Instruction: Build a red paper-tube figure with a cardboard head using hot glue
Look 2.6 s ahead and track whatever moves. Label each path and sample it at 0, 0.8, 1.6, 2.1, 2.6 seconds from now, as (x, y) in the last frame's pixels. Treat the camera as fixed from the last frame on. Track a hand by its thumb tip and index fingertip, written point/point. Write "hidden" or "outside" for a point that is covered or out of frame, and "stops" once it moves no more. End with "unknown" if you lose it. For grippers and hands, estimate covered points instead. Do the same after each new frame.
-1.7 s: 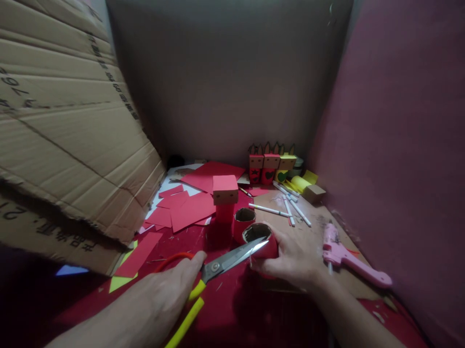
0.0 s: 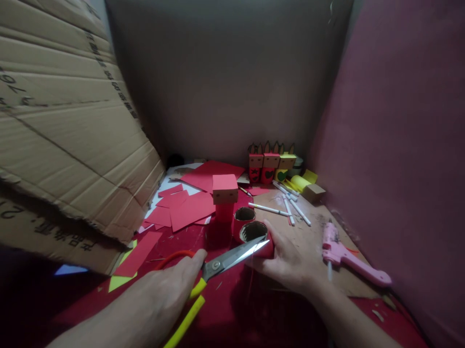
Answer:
red and yellow handled scissors: (206, 272) (161, 229) (205, 256) (173, 234) (178, 212)
red paper tube: (257, 241) (264, 238) (262, 253) (264, 252) (266, 242)
left hand: (191, 291)/(205, 258) (162, 240)/(160, 235) (195, 262)/(209, 257) (172, 242)/(181, 225) (181, 215)/(176, 215)
right hand: (254, 262)/(252, 245) (255, 258)/(250, 227) (260, 275)/(245, 246) (261, 269)/(248, 243) (257, 261)/(252, 234)

